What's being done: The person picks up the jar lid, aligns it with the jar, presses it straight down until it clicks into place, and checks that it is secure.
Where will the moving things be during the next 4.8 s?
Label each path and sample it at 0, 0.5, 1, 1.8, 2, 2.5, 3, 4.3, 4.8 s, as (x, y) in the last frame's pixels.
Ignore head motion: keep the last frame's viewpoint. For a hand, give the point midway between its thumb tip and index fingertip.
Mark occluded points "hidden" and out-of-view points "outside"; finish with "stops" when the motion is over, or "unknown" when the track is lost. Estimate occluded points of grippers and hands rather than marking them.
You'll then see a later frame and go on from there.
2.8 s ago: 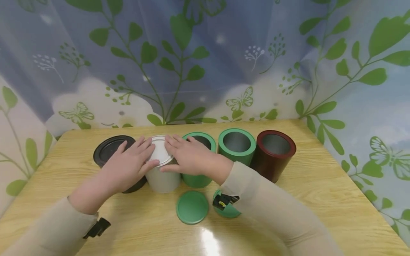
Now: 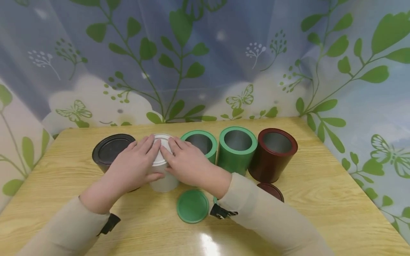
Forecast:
left hand: (164, 158) (165, 158) (162, 159) (160, 160) (160, 160) (169, 154) (168, 153) (159, 158) (169, 180)
right hand: (166, 156) (164, 154) (163, 154) (163, 155) (163, 156) (164, 154) (163, 153) (165, 162) (186, 187)

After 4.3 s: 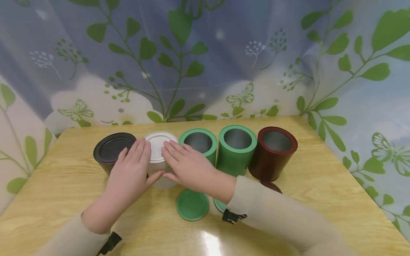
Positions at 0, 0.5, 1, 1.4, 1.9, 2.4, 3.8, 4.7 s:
green round jar lid: (192, 204) (192, 204) (192, 204) (193, 205) (193, 203) (195, 195) (202, 161) (199, 147)
left hand: (159, 156) (169, 179) (184, 198) (192, 206) (193, 205) (195, 197) (201, 166) (199, 150)
right hand: (165, 161) (185, 186) (196, 200) (198, 204) (199, 203) (202, 196) (208, 165) unknown

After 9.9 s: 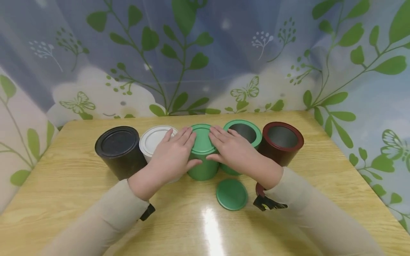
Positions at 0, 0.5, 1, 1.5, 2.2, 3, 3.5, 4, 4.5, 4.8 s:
left hand: (199, 147) (197, 147) (198, 149) (200, 149) (200, 150) (207, 146) (207, 146) (199, 147) stops

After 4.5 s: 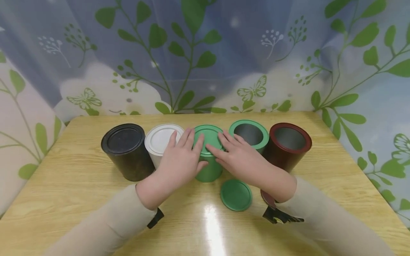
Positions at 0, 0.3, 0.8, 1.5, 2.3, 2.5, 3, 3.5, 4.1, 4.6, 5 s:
left hand: (205, 148) (207, 149) (210, 151) (208, 151) (209, 166) (209, 172) (213, 187) (221, 196) (228, 199) (232, 198) (232, 197)
right hand: (212, 153) (215, 152) (216, 150) (217, 151) (229, 167) (231, 172) (240, 183) (242, 191) (241, 196) stops

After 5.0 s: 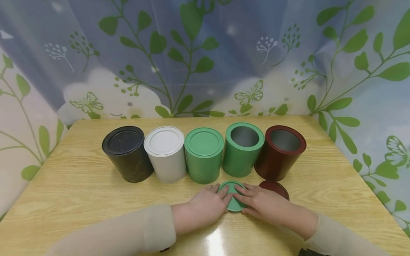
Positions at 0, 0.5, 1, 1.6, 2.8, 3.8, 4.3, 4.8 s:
green round jar lid: (233, 196) (235, 191) (239, 182) (243, 172) (248, 150) (243, 136) (243, 139) (244, 142)
left hand: (229, 198) (229, 192) (233, 185) (236, 176) (243, 154) (241, 142) unknown
right hand: (236, 199) (239, 195) (242, 187) (247, 178) (249, 156) (246, 142) unknown

